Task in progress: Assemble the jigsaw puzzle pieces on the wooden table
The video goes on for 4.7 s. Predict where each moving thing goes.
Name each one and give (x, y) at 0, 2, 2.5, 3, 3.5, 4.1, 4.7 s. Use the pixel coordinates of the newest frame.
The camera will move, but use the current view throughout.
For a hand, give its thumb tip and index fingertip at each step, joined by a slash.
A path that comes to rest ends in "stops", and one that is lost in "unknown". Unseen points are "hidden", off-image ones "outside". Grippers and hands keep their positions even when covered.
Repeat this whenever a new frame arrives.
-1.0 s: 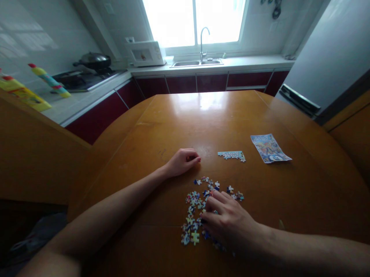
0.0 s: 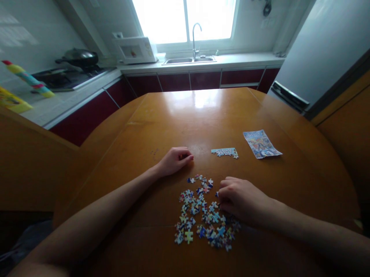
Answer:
dark blue puzzle piece: hidden (199, 199) (177, 189) hidden hidden (176, 190) (176, 190)
dark multicolored puzzle piece: hidden hidden (221, 196) (228, 179) (228, 179) (228, 179) hidden
blue patterned puzzle piece: hidden hidden hidden hidden (195, 200) (182, 177) (180, 183)
left hand: (194, 157)/(191, 162) (199, 207)/(203, 202) (175, 195)/(174, 189) (191, 214)/(201, 207) (190, 209)/(196, 200) (181, 182)/(188, 176) (184, 173)/(188, 173)
right hand: (223, 204)/(226, 209) (221, 248)/(214, 240) (224, 202)/(224, 198) (229, 184)/(228, 182) (228, 173)/(227, 174) (230, 172)/(227, 176) (229, 175)/(228, 180)

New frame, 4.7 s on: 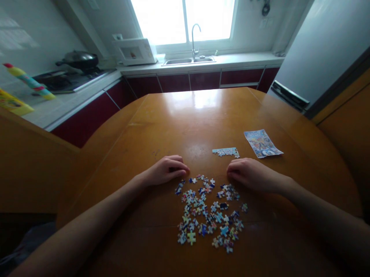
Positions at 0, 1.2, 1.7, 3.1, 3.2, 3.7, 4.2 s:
light blue puzzle piece: hidden hidden (191, 187) (196, 156) (203, 152) (216, 152) (215, 152)
left hand: (186, 173)/(190, 173) (192, 191)/(196, 193) (192, 188)/(191, 187) (195, 157)/(198, 155) (203, 153)/(204, 151) (218, 153)/(216, 152) (217, 154)/(216, 155)
right hand: (231, 175)/(230, 180) (230, 171)/(225, 175) (229, 172)/(225, 175) (245, 141)/(242, 146) (244, 141)/(240, 146) (235, 145)/(232, 149) (229, 148)/(226, 150)

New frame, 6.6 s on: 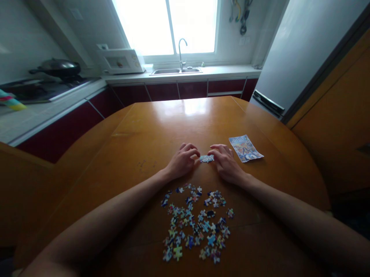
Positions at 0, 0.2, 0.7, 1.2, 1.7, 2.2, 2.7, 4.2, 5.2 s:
right hand: (215, 158)/(207, 156) (211, 162)/(204, 161) (218, 155)/(211, 156) (219, 155)/(212, 156) (219, 155)/(211, 156) (219, 156)/(211, 157) (219, 156)/(211, 156) (217, 149)/(210, 147) (216, 150)/(209, 150)

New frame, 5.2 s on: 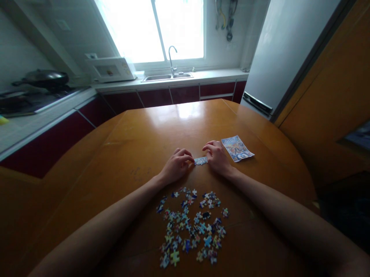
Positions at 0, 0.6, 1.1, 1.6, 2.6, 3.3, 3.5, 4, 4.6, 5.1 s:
right hand: (209, 152)/(202, 152) (208, 152)/(203, 152) (206, 157)/(199, 161) (206, 156)/(198, 158) (207, 153)/(201, 153) (207, 152)/(201, 153) (206, 153)/(200, 154) (206, 153)/(201, 155) (187, 200)/(184, 205) (179, 213)/(179, 213)

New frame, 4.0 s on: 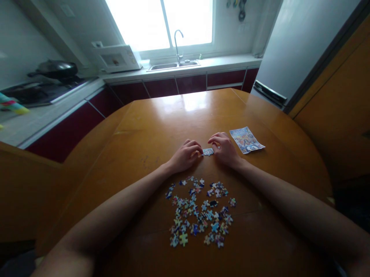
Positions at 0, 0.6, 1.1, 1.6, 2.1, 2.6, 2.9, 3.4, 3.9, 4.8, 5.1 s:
white and dark puzzle piece: hidden hidden hidden hidden (175, 203) (177, 203) (191, 175) (205, 167) (204, 170) hidden hidden
right hand: (213, 143)/(208, 145) (195, 187)/(191, 192) (187, 199)/(187, 199) (180, 211)/(181, 211) (179, 213)/(182, 212) (182, 208)/(181, 212) (196, 173)/(192, 176) (206, 159)/(203, 160) (209, 170)/(208, 172) (208, 174)/(207, 178) (199, 182)/(201, 185)

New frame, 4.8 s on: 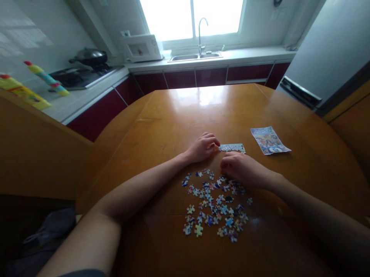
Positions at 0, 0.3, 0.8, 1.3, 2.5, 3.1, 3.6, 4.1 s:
blue and white puzzle piece: hidden hidden hidden hidden hidden (194, 191) (191, 189) (224, 148)
right hand: (224, 169)/(223, 173) (216, 175)/(217, 179) (210, 200)/(214, 203) (212, 180)/(215, 185) (194, 197)/(201, 191) (195, 197)/(197, 191) (196, 190)/(196, 192) (225, 145)/(222, 146)

